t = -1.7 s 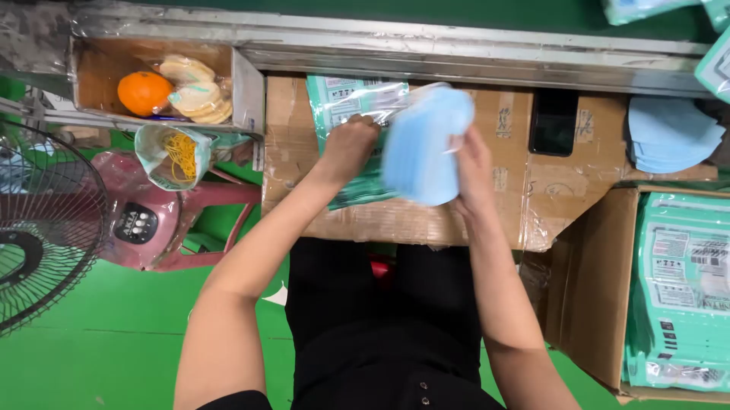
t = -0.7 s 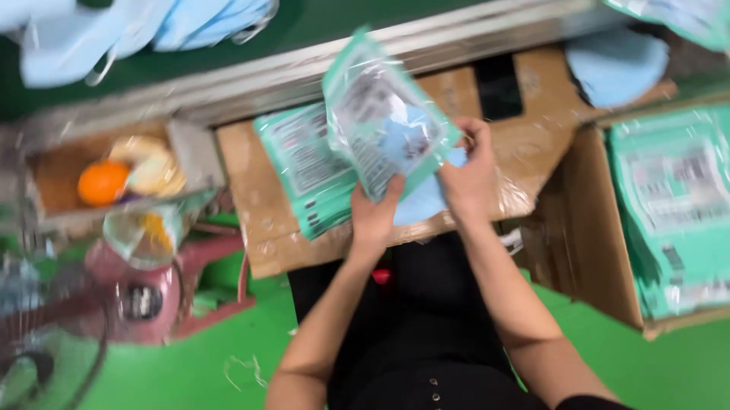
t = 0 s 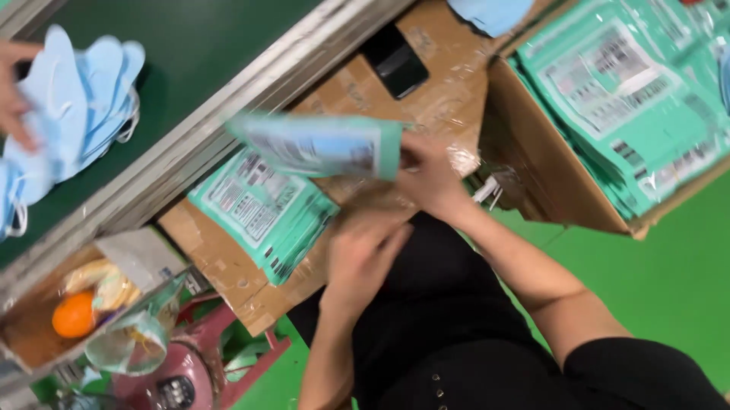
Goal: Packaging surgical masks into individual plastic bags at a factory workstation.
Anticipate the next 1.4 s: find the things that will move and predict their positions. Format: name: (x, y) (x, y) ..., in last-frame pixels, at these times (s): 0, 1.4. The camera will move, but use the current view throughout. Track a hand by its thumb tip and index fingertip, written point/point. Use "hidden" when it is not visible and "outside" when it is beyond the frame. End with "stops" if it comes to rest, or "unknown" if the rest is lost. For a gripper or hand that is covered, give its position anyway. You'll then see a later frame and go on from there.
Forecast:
stack of blue masks: (336, 148) (371, 204)
teal printed plastic bag: (317, 146) (367, 186)
left hand: (406, 234)/(400, 219) (335, 185)/(331, 174)
right hand: (384, 165)/(383, 144) (371, 168)/(375, 160)

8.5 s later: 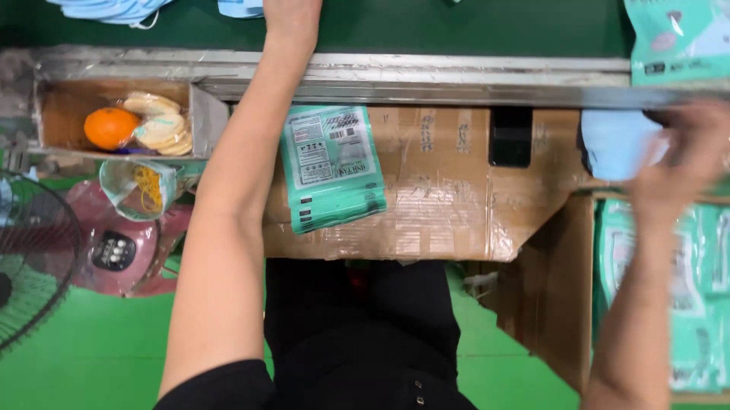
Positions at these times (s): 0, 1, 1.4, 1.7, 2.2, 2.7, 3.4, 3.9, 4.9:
stack of blue masks: hidden (480, 201) (475, 204) (483, 198) (361, 205) (412, 200) (447, 161) (447, 187) (447, 247)
teal printed plastic bag: (332, 159) (332, 159) (332, 159) (332, 159) (309, 155) (368, 149) (427, 155) (454, 226) (456, 230)
right hand: (662, 140)/(674, 118) (466, 224)/(526, 168) (462, 224)/(500, 179) (499, 200)/(498, 188) (382, 192)/(388, 175) (415, 190)/(427, 179) (437, 216)/(437, 206) (467, 230)/(480, 217) (464, 218)/(471, 210)

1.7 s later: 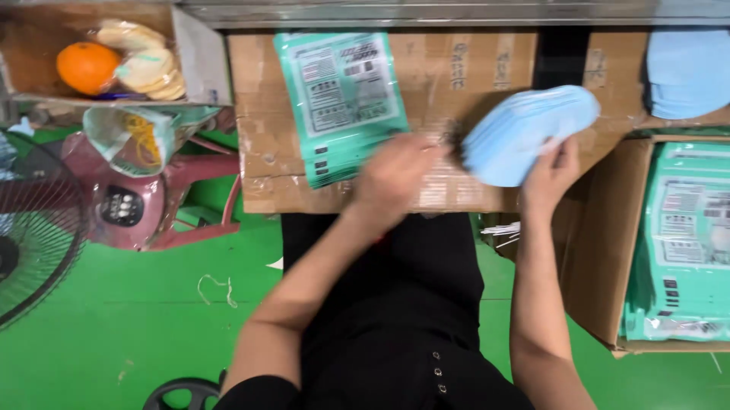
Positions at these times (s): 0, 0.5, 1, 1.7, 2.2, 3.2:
stack of blue masks: (527, 133) (390, 141) (451, 135) (494, 87) (493, 119) (492, 189)
teal printed plastic bag: (341, 100) (330, 83) (403, 71) (471, 79) (511, 163) (506, 169)
left hand: (428, 161)/(435, 135) (363, 129)/(367, 118) (425, 153)/(429, 141) (461, 161)/(454, 142) (493, 160)/(500, 131) (493, 154)/(496, 139)
right hand: (546, 135)/(546, 121) (415, 126)/(421, 106) (456, 123)/(471, 109) (478, 153)/(477, 142) (518, 169)/(538, 153) (512, 155)/(520, 146)

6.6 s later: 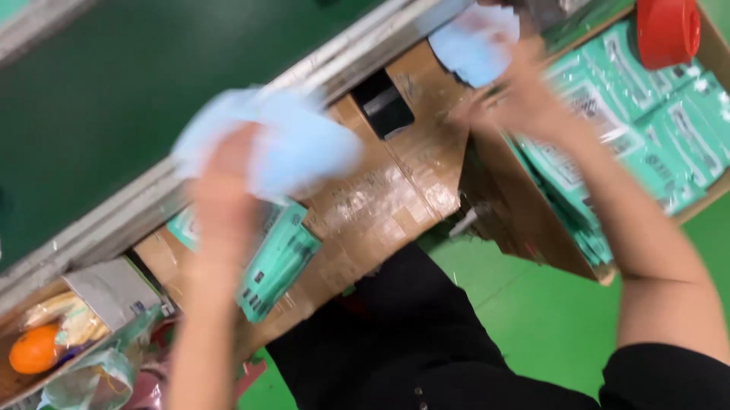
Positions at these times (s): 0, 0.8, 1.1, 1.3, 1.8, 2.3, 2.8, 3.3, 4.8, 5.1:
stack of blue masks: (274, 142) (390, 201) (388, 215) (393, 197) (305, 242) (335, 247) (322, 241) (321, 193) (341, 183) hidden
teal printed plastic bag: (260, 241) (260, 241) (260, 241) (260, 241) (238, 228) (278, 219) (266, 231) (312, 194) (347, 185) (340, 17)
left hand: (270, 165)/(266, 137) (404, 237)/(349, 186) (383, 229)/(348, 197) (367, 241)/(337, 214) (295, 242)/(288, 229) (296, 236)/(292, 237) (309, 255)/(286, 246) (410, 273)/(406, 260) (302, 214)/(257, 189) (135, 144)/(117, 140)
right hand: (460, 106)/(461, 42) (391, 236)/(394, 161) (392, 234)/(385, 193) (408, 193)/(405, 174) (319, 219)/(314, 205) (330, 237)/(336, 221) (330, 231)/(336, 195) (369, 218)/(361, 210) (371, 166)/(378, 171) (343, 132)/(328, 112)

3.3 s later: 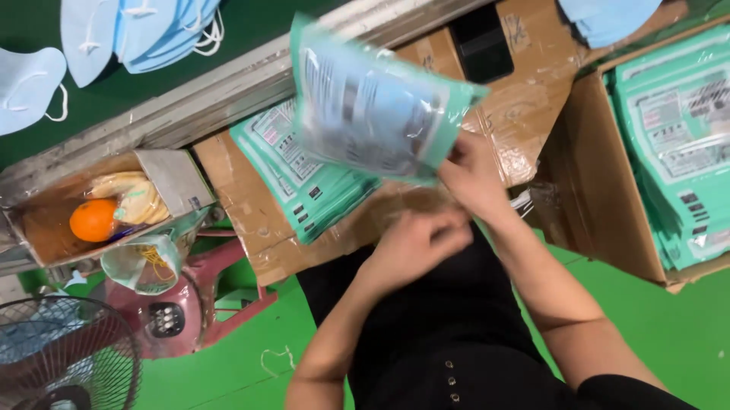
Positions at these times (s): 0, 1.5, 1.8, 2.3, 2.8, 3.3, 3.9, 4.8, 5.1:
stack of blue masks: (382, 108) (415, 99) hidden hidden hidden hidden hidden hidden hidden
teal printed plastic bag: (376, 105) (424, 103) outside hidden hidden hidden hidden hidden hidden
stack of blue masks: hidden hidden (134, 23) (494, 113) (460, 146) (472, 124) (372, 139) (401, 145) (381, 104)
teal printed plastic bag: (294, 165) (294, 165) (294, 165) (294, 165) (294, 165) (294, 165) (282, 146) (326, 133) (348, 109)
left hand: (450, 221)/(449, 207) (362, 123)/(320, 80) outside (448, 185)/(383, 104) (451, 175)/(431, 125) (432, 171)/(402, 128) (326, 152)/(327, 143) (367, 176)/(353, 162) (395, 177)/(397, 173)
right hand: (427, 151)/(420, 140) (458, 87)/(466, 95) (441, 34)/outside (463, 135)/(475, 103) (440, 177)/(492, 92) (480, 137)/(483, 116) (373, 139)/(373, 119) (397, 154)/(411, 125) (408, 159)/(410, 163)

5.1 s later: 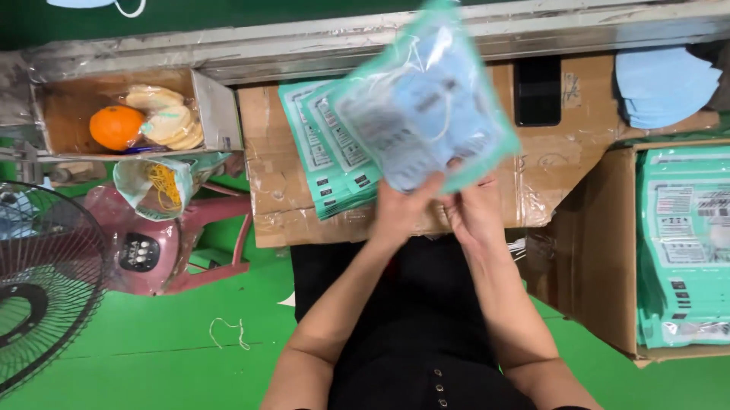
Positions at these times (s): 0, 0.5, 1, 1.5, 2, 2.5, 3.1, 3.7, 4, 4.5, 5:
stack of blue masks: (439, 114) (436, 156) (433, 203) (445, 209) (445, 211) (423, 218) (476, 86) outside stops
teal printed plastic bag: (420, 102) (459, 203) (441, 198) (452, 202) (457, 201) (424, 214) outside stops
pile of teal plastic bags: (326, 150) (326, 150) (326, 150) (326, 150) (326, 150) (326, 150) (326, 150) (334, 119) (334, 115) (331, 111) (334, 106)
left hand: (440, 179)/(440, 178) (447, 208)/(447, 190) (386, 171)/(393, 166) (434, 186)/(437, 176) (445, 191)/(447, 187) (413, 201)/(415, 193) (279, 161)/(264, 142) (294, 125)/(271, 116) (303, 118)/(270, 103) (305, 116)/(261, 93) outside
right hand: (456, 168)/(455, 172) (457, 212)/(468, 202) (515, 162)/(518, 164) (495, 170)/(502, 162) (473, 194)/(476, 180) (496, 206)/(504, 191) (509, 64)/(498, 53) (380, 103)/(387, 72) (358, 87)/(366, 50) (383, 75)/(381, 55) (407, 80)/(402, 64)

